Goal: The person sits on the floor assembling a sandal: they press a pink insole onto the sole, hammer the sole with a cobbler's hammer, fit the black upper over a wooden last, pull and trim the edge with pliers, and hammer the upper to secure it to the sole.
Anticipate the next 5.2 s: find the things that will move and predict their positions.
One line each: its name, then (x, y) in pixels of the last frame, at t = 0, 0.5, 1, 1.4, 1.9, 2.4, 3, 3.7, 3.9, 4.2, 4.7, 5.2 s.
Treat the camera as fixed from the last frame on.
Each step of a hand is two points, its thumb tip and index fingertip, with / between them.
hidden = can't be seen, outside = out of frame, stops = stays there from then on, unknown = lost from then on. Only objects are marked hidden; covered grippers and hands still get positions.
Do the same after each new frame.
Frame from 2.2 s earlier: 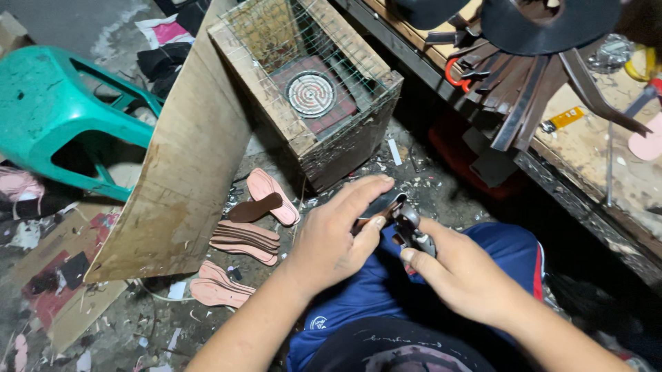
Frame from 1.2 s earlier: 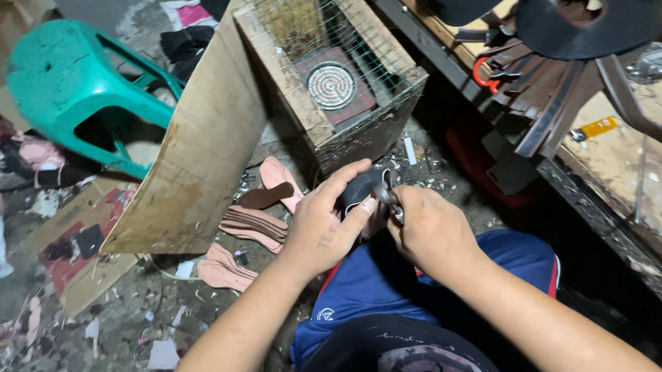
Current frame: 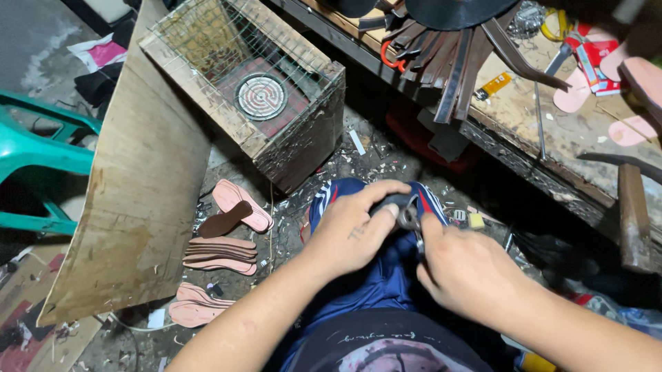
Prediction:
black sandal with pink insole on a wooden last: (391, 205) (389, 210) (407, 218) (399, 194) (393, 208) (408, 209) (385, 210) (389, 202) (390, 208) (385, 209) stops
metal pliers with grey handles: (414, 225) (420, 233) (444, 239) (419, 212) (415, 231) (433, 233) (401, 236) (399, 223) (397, 237) (394, 251) (395, 232) (380, 245)
left hand: (390, 210)/(402, 190) (396, 220)/(408, 196) (420, 238)/(421, 204) (395, 205)/(402, 178) (398, 211)/(406, 196) (408, 223)/(413, 198) (384, 215)/(393, 201) (381, 204)/(387, 187) (383, 217)/(392, 195) (372, 215)/(377, 200) (377, 216)/(379, 197) (365, 213)/(372, 203)
right hand: (421, 264)/(430, 230) (420, 257)/(418, 222) (462, 266)/(471, 247) (410, 223)/(420, 209) (410, 265)/(415, 240) (432, 252)/(444, 236) (406, 270)/(409, 245) (394, 240)/(405, 225) (402, 279)/(413, 255) (391, 271)/(383, 248) (385, 243)/(393, 228) (373, 272)/(378, 253)

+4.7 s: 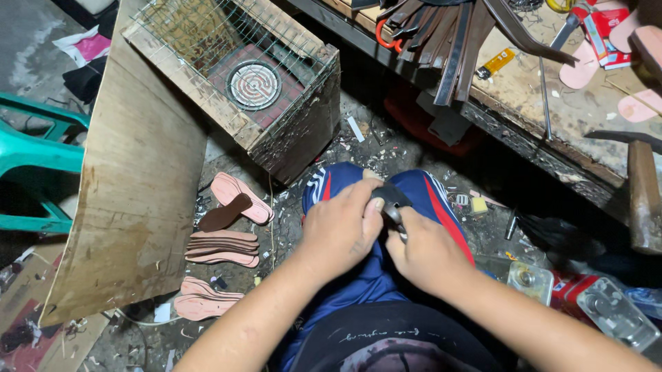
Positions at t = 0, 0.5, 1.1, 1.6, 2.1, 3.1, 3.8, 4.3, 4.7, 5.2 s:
black sandal with pink insole on a wooden last: (387, 194) (383, 197) (378, 198) (375, 199) (375, 200) (373, 198) (371, 197) (370, 200) (374, 204) (370, 201)
metal pliers with grey handles: (396, 220) (381, 234) (384, 228) (365, 236) (379, 252) (372, 252) (373, 249) (370, 240) (377, 240) (356, 232)
left hand: (377, 204)/(379, 185) (364, 202)/(372, 191) (364, 211)/(365, 190) (350, 211)/(358, 193) (350, 222)/(353, 196) (340, 211)/(350, 192) (337, 210)/(349, 191) (342, 217)/(347, 194) (356, 229)/(357, 205) (341, 221)/(352, 202)
right hand: (386, 232)/(394, 216) (375, 262)/(379, 242) (377, 241)/(382, 226) (365, 268)/(370, 241) (371, 262)/(356, 245) (367, 248)/(348, 236) (370, 246)/(351, 234) (369, 255)/(361, 246) (377, 258)/(380, 246) (367, 264)/(373, 244)

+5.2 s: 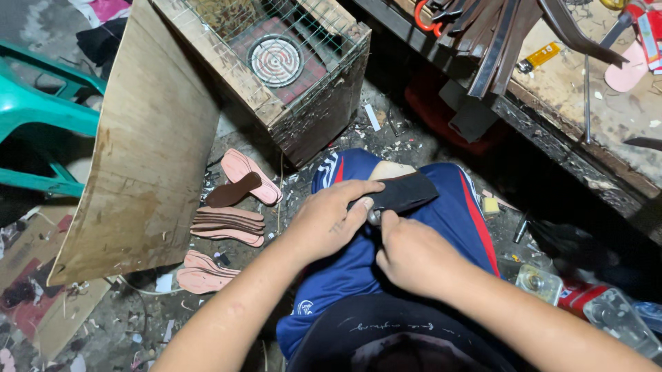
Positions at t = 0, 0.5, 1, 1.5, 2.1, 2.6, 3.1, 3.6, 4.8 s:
metal pliers with grey handles: (375, 220) (388, 239) (379, 230) (394, 249) (376, 219) (372, 221) (385, 245) (378, 238) (381, 232)
left hand: (365, 207)/(378, 189) (374, 234)/(385, 212) (363, 202)/(363, 184) (367, 210)/(368, 185) (363, 208)/(364, 185) (361, 209)/(361, 188) (357, 201)/(357, 183) (357, 204)/(359, 187) (357, 211)/(353, 188)
right hand: (385, 253)/(392, 234) (397, 267)/(406, 251) (381, 246)/(376, 228) (384, 241)/(370, 236) (388, 237)/(398, 229) (382, 242)/(386, 226) (371, 237)/(358, 231) (374, 242)/(356, 226) (372, 243)/(367, 235)

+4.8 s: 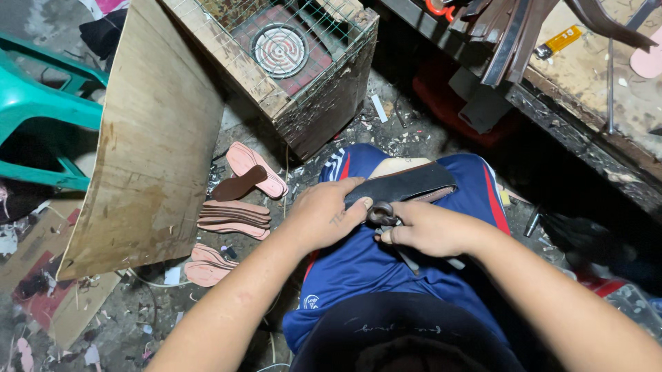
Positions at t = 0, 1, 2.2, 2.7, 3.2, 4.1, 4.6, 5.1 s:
black sandal with pink insole on a wooden last: (402, 183) (405, 187) (421, 192) (422, 190) (420, 193) (399, 178) (408, 188) (417, 185)
metal pliers with grey handles: (391, 227) (454, 275) (430, 221) (430, 221) (430, 221) (565, 127) (661, 95) (661, 95)
cobbler's hammer with wooden handle: (656, 131) (656, 131) (498, 174) outside (495, 136) hidden hidden (555, 227)
left hand: (366, 205)/(361, 182) (374, 217)/(364, 195) (422, 109)/(452, 132) (415, 111)/(451, 137) (426, 119)/(448, 129) (374, 155)/(381, 127) (379, 181)/(374, 150) (386, 182)/(383, 162)
right hand: (381, 238)/(376, 229) (457, 297)/(451, 250) (482, 210)/(497, 193) (587, 140)/(570, 155) (463, 190)/(475, 173) (607, 147)/(629, 128) (637, 127)/(652, 118) (518, 231)/(507, 212)

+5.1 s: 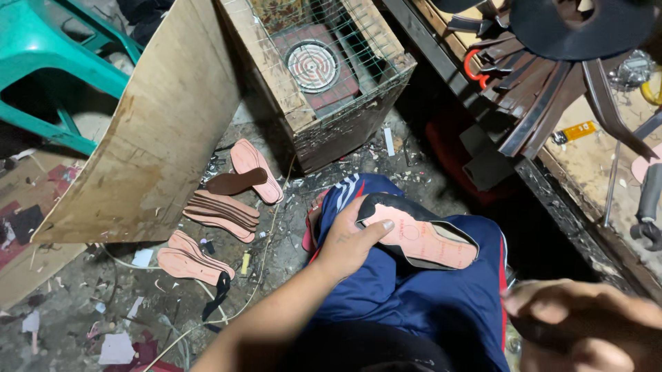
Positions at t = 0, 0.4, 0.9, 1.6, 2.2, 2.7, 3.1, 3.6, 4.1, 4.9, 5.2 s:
black sandal with pink insole on a wooden last: (417, 235) (412, 230) (414, 227) (404, 228) (361, 215) (382, 226) (336, 192) (361, 195) (383, 201) (404, 204) (439, 237)
metal pliers with grey handles: (648, 212) (648, 212) (648, 212) (648, 212) (648, 212) (648, 212) (648, 212) (648, 212) (659, 189) (599, 281) (489, 331)
cobbler's hammer with wooden handle: (559, 333) (589, 310) (398, 234) (472, 231) (524, 257) (537, 257) outside outside outside outside outside
left hand: (388, 225)/(389, 204) (385, 221)/(386, 203) (379, 218)/(377, 198) (372, 218)/(372, 197) (357, 216)/(362, 177) (379, 234)/(389, 194) (308, 149)/(325, 128) (357, 177)/(361, 148) (388, 187)/(390, 153) (405, 217)/(408, 167) (461, 255)/(479, 224)
right hand: (512, 315)/(504, 292) (433, 273)/(451, 251) (423, 270)/(441, 257) (439, 273)/(447, 276) (488, 269)/(482, 246) (497, 276)/(510, 236) (636, 265)/outside outside (631, 186)/(656, 192) (600, 276)/(604, 273) (500, 308)/(519, 292)

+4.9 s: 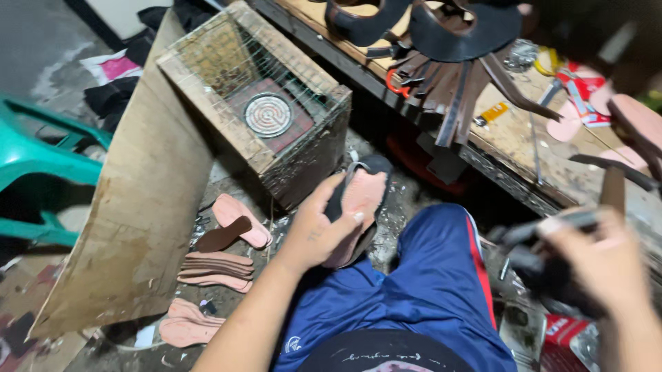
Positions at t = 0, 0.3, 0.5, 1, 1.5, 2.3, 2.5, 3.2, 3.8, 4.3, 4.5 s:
black sandal with pink insole on a wooden last: (357, 209) (403, 232) (406, 230) (403, 240) (403, 245) (400, 227) (403, 236) (401, 229) stops
metal pliers with grey handles: (543, 232) (475, 307) (479, 301) (509, 265) (495, 261) (472, 236) (481, 247) (470, 235) (464, 244) (456, 238) (463, 242)
left hand: (359, 219)/(353, 177) (426, 243)/(433, 211) (431, 240)/(438, 211) (433, 258)/(442, 222) (438, 259)/(443, 230) (440, 236)/(455, 207) (444, 246)/(461, 215) (446, 231)/(451, 212) (445, 241)/(451, 214) (443, 231)/(447, 207) (438, 239)/(448, 216)
right hand: (552, 230)/(558, 227) (486, 285)/(498, 266) (469, 305)/(475, 278) (497, 288)/(481, 268) (485, 290)/(488, 256) (464, 255)/(474, 232) (469, 268)/(477, 252) (460, 254)/(467, 235) (451, 255)/(462, 248) (448, 256)/(458, 251) (458, 260)/(467, 250)

